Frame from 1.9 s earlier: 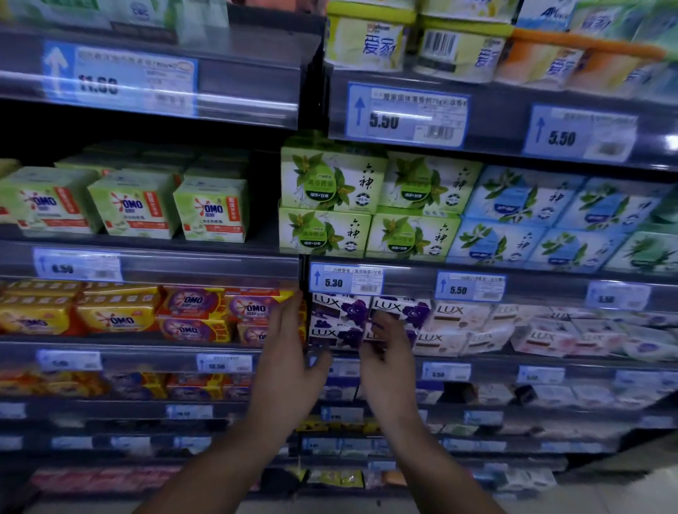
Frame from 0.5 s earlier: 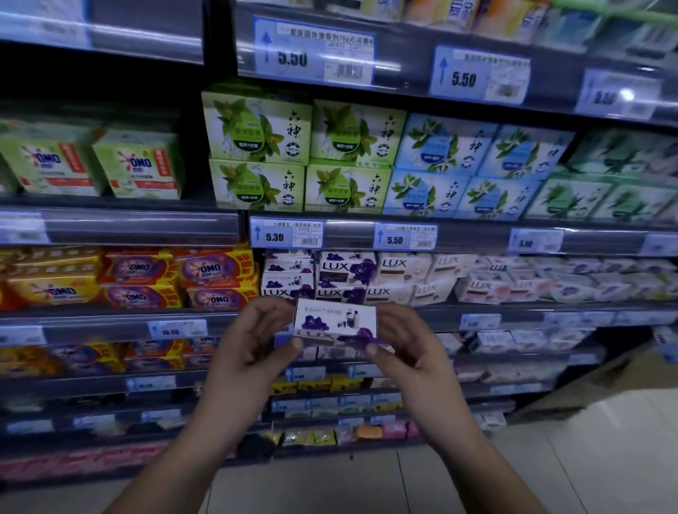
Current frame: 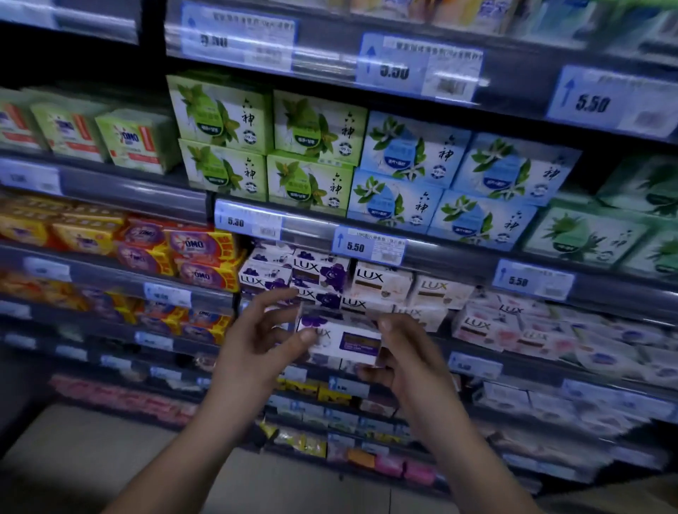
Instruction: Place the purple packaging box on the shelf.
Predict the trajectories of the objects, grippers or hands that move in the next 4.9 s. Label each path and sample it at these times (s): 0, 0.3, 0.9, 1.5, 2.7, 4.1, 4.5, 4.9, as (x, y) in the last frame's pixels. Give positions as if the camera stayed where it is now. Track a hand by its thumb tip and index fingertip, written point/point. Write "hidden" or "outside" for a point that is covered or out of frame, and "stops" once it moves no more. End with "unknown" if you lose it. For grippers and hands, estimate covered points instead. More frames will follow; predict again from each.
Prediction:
purple LUX soap box: (339, 339) (335, 332) (257, 257) (262, 251) stops
purple LUX soap box: (320, 267) (320, 267) (320, 267) (320, 267) (335, 328) (313, 278) stops
left hand: (315, 333)/(299, 296) (301, 341)/(295, 311) (238, 279)/(232, 247) (260, 290)/(263, 252) (324, 341)/(316, 290) (283, 297)/(284, 263) (280, 293)/(284, 266) (289, 300)/(286, 254)
right hand: (379, 326)/(365, 325) (363, 345)/(377, 308) (261, 298)/(287, 259) (312, 309)/(326, 281) (357, 334)/(352, 311) (325, 303)/(343, 271) (324, 303)/(348, 271) (318, 306)/(344, 273)

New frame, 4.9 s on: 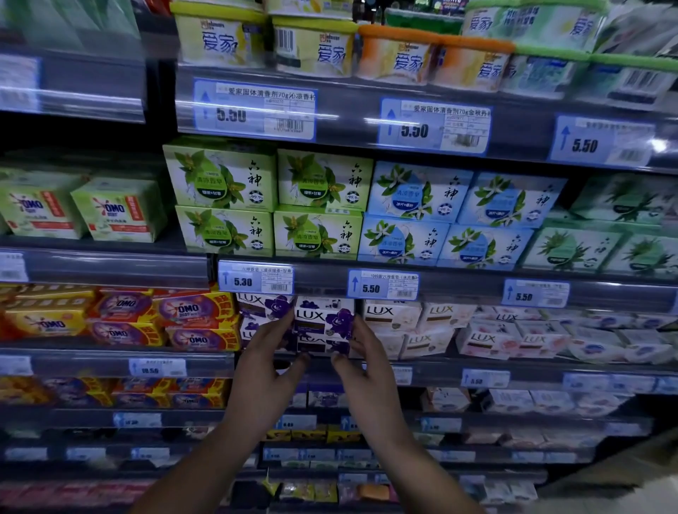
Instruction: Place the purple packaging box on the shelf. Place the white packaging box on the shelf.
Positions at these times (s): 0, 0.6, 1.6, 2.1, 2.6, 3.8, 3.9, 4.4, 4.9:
white LUX soap box: (391, 315) (391, 315) (395, 321) (448, 359) (504, 397) (461, 356) (441, 351) (386, 323) (383, 314)
left hand: (304, 353)/(293, 305) (309, 355)/(308, 316) (395, 348)/(373, 304) (427, 359)/(414, 335) (493, 364)/(474, 400) (450, 373)/(452, 341) (415, 368)/(422, 336) (379, 361)/(374, 323) (433, 365)/(423, 317)
right hand: (336, 353)/(355, 314) (341, 345)/(355, 309) (415, 346)/(424, 312) (477, 392)/(473, 333) (537, 418)/(509, 362) (490, 362)/(486, 355) (474, 358)/(471, 342) (416, 358)/(417, 317) (468, 349)/(472, 328)

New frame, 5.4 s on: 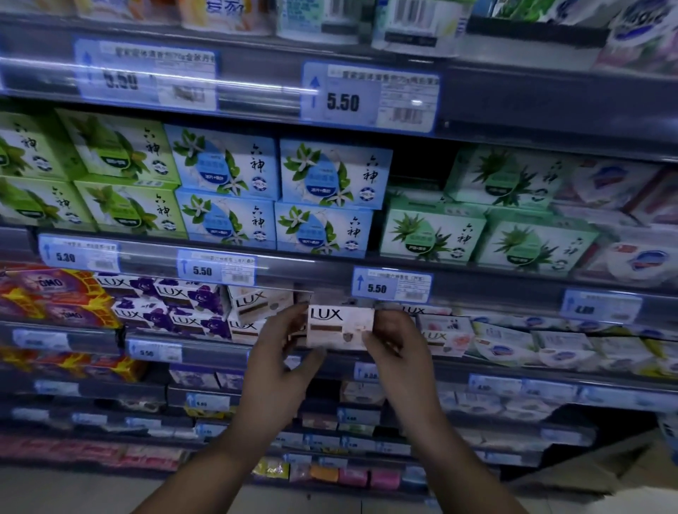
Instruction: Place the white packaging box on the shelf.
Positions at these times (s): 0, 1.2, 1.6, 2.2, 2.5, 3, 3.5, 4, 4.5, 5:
white LUX soap box: (340, 326) (402, 371) (385, 352) (324, 309) (320, 307) (315, 307) stops
pink LUX soap box: (390, 331) (390, 331) (390, 331) (390, 331) (390, 331) (390, 331) (386, 332) (399, 356) (421, 367) (430, 367)
left hand: (324, 345)/(311, 302) (404, 406)/(373, 314) (345, 372)/(356, 339) (303, 337)/(301, 301) (265, 330)/(263, 308) (287, 341)/(292, 307) (383, 367)/(361, 317) (397, 375)/(375, 333) (409, 391)/(401, 350) (407, 387)/(402, 328)
right hand: (364, 332)/(365, 316) (430, 374)/(418, 366) (408, 363)/(407, 355) (346, 323)/(353, 297) (339, 327)/(348, 302) (332, 326)/(343, 302) (411, 363)/(414, 343) (419, 380)/(433, 341) (456, 387)/(455, 351) (468, 359)/(460, 356)

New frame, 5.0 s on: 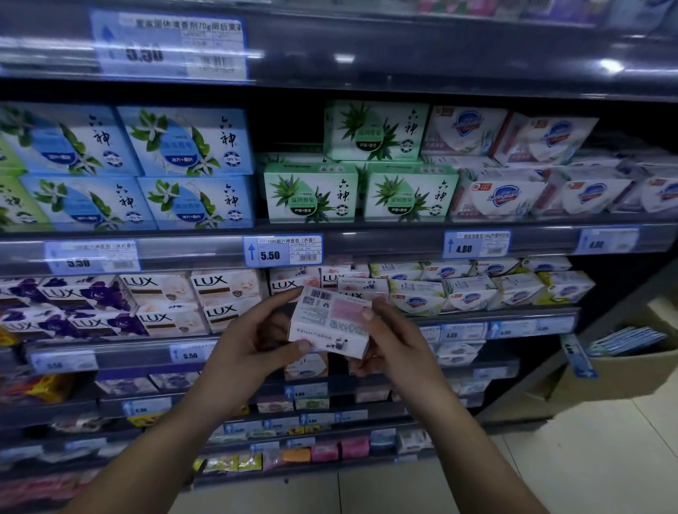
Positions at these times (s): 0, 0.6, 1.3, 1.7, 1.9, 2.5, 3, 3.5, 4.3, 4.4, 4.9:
pink LUX soap box: (331, 322) (329, 317) (302, 317) (294, 303) stops
pink LUX soap box: (363, 289) (363, 289) (363, 289) (363, 289) (363, 289) (363, 289) (366, 295) (387, 308) (407, 317) (397, 314) (403, 309)
left hand: (306, 344)/(302, 291) (299, 327)/(298, 287) (278, 325)/(283, 303) (272, 334)/(270, 300) (276, 337)/(275, 305) (289, 340)/(277, 298) (365, 338)/(338, 292) (386, 319)/(362, 293) (383, 313)/(372, 293) (380, 321)/(366, 303) (409, 323)/(375, 275)
right hand: (360, 308)/(354, 307) (354, 322)/(355, 311) (304, 327)/(325, 299) (318, 323)/(316, 299) (314, 327)/(314, 308) (316, 336)/(320, 301) (384, 332)/(386, 302) (403, 329)/(405, 293) (433, 312)/(422, 290) (423, 327)/(417, 285) (411, 319)/(407, 302)

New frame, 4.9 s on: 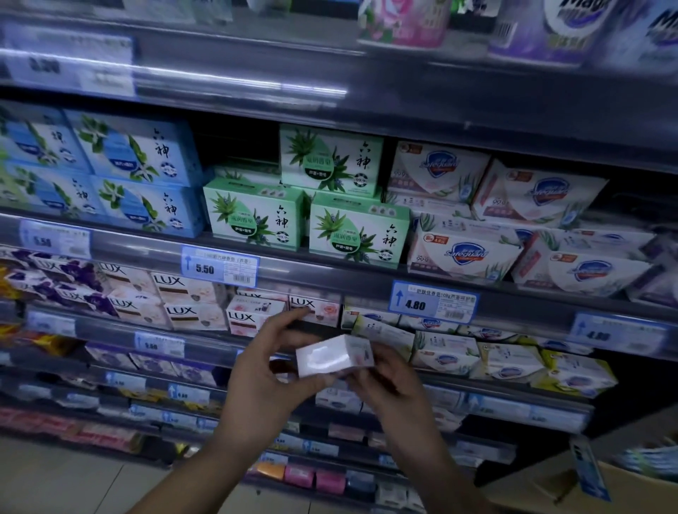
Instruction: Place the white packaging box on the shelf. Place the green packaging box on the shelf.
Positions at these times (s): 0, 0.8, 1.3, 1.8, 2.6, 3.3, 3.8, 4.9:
pink LUX soap box: (335, 356) (312, 328) stops
green and white Safeguard soap box: (383, 336) (383, 336) (383, 341) (387, 352) (387, 375) (388, 376) (382, 371) (375, 338)
left hand: (331, 375)/(309, 313) (286, 357)/(283, 321) (354, 374)/(354, 322) (370, 355)/(367, 327) (359, 383)/(368, 348) (377, 378)/(378, 338) (352, 367)/(350, 328) (388, 399)/(387, 357)
right hand: (357, 368)/(355, 348) (323, 358)/(336, 326) (387, 387)/(397, 366) (405, 388)/(412, 388) (407, 404)/(425, 366) (407, 397)/(386, 390) (410, 390)/(413, 374) (444, 393)/(459, 366)

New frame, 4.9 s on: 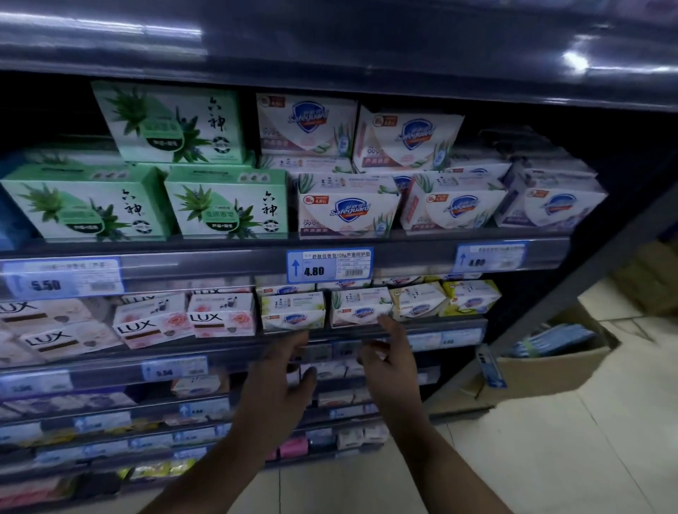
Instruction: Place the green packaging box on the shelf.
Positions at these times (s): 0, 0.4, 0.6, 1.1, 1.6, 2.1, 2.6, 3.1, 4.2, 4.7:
white and pink aloe Safeguard soap box: (360, 306) (360, 304) (363, 305) (368, 303) (404, 333) (409, 344) (419, 344) (417, 335) (362, 305) (347, 305)
left hand: (312, 367)/(305, 326) (347, 349)/(332, 307) (343, 347)/(335, 309) (353, 322)/(340, 300) (400, 353)/(368, 311) (389, 344)/(366, 332) (407, 367)/(375, 316) (400, 347)/(373, 322) (351, 350)/(326, 314) (407, 310)/(400, 281)
right hand: (365, 344)/(375, 316) (370, 335)/(383, 306) (374, 336)/(378, 310) (396, 340)/(393, 315) (422, 328)/(409, 297) (442, 332)/(416, 328) (431, 338)/(424, 302) (437, 326)/(438, 311) (387, 339)/(387, 301) (449, 337)/(446, 319)

